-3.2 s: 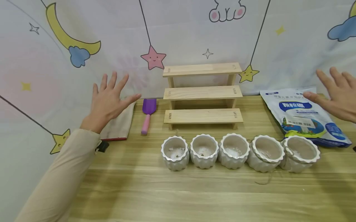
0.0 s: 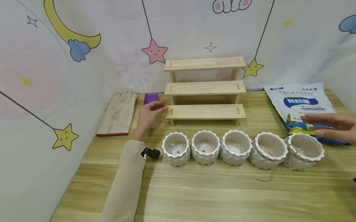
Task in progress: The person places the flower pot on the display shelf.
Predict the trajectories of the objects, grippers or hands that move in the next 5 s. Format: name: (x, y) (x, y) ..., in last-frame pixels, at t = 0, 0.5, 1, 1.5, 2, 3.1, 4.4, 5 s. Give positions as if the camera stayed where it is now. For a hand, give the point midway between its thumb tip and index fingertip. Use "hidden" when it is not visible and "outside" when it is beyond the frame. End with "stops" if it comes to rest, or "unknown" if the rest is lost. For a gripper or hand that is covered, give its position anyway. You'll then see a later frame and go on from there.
white ribbed flower pot with twine: (304, 152) (304, 152) (304, 152) (303, 152) (304, 152) (304, 151) (313, 139) (304, 117)
right hand: (303, 123) (300, 134) (302, 141) (302, 144) (299, 144) (299, 143) (316, 131) (305, 108)

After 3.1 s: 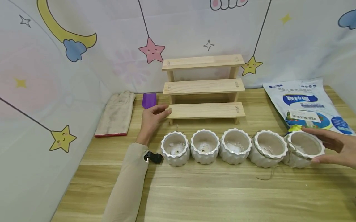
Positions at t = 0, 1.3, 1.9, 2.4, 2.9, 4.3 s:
white ribbed flower pot with twine: (304, 149) (314, 137) (304, 115) (285, 100) (264, 85) (218, 57)
right hand: (299, 141) (316, 129) (305, 106) (284, 91) (265, 78) (217, 49)

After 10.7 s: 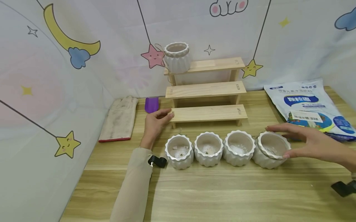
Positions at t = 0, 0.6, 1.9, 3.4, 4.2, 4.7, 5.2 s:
white ribbed flower pot with twine: (271, 150) (272, 150) (273, 149) (255, 106) (236, 79) (222, 65) (213, 56)
right hand: (269, 140) (268, 144) (269, 144) (253, 100) (233, 73) (219, 58) (209, 49)

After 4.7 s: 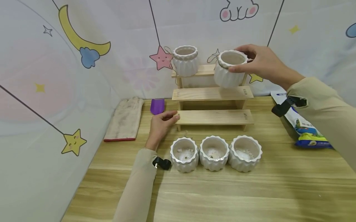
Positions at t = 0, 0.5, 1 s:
white ribbed flower pot with twine: (230, 69) (222, 60) (216, 59)
right hand: (228, 62) (218, 53) (212, 53)

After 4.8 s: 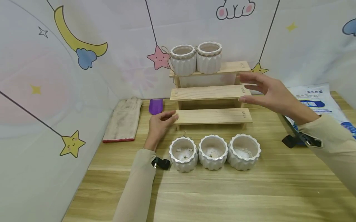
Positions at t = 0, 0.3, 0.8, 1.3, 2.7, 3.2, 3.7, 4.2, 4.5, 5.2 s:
right hand: (235, 89) (239, 110) (242, 132) (243, 143) (239, 146) (239, 147) (240, 145) (241, 146) (242, 146) (245, 142)

